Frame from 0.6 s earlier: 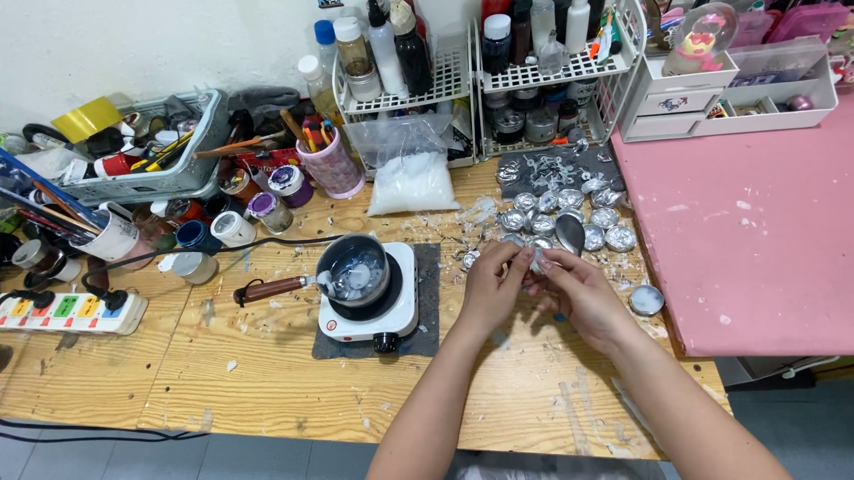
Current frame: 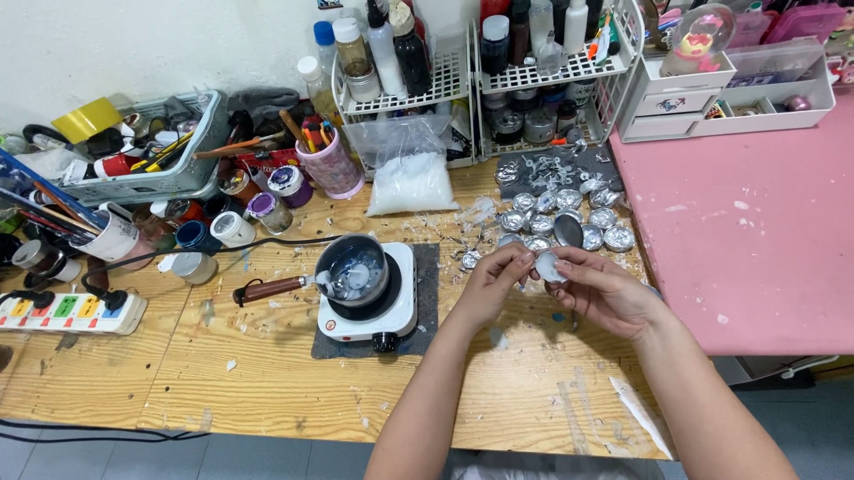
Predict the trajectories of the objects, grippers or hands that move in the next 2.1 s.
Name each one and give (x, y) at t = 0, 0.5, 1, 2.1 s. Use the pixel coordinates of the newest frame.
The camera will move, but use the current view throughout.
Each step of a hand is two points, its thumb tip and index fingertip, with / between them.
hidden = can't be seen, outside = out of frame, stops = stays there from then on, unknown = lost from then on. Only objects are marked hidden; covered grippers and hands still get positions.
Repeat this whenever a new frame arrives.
left hand: (527, 259)/(536, 272) (538, 264)/(531, 258) (537, 265)/(534, 264) (534, 259)/(529, 255)

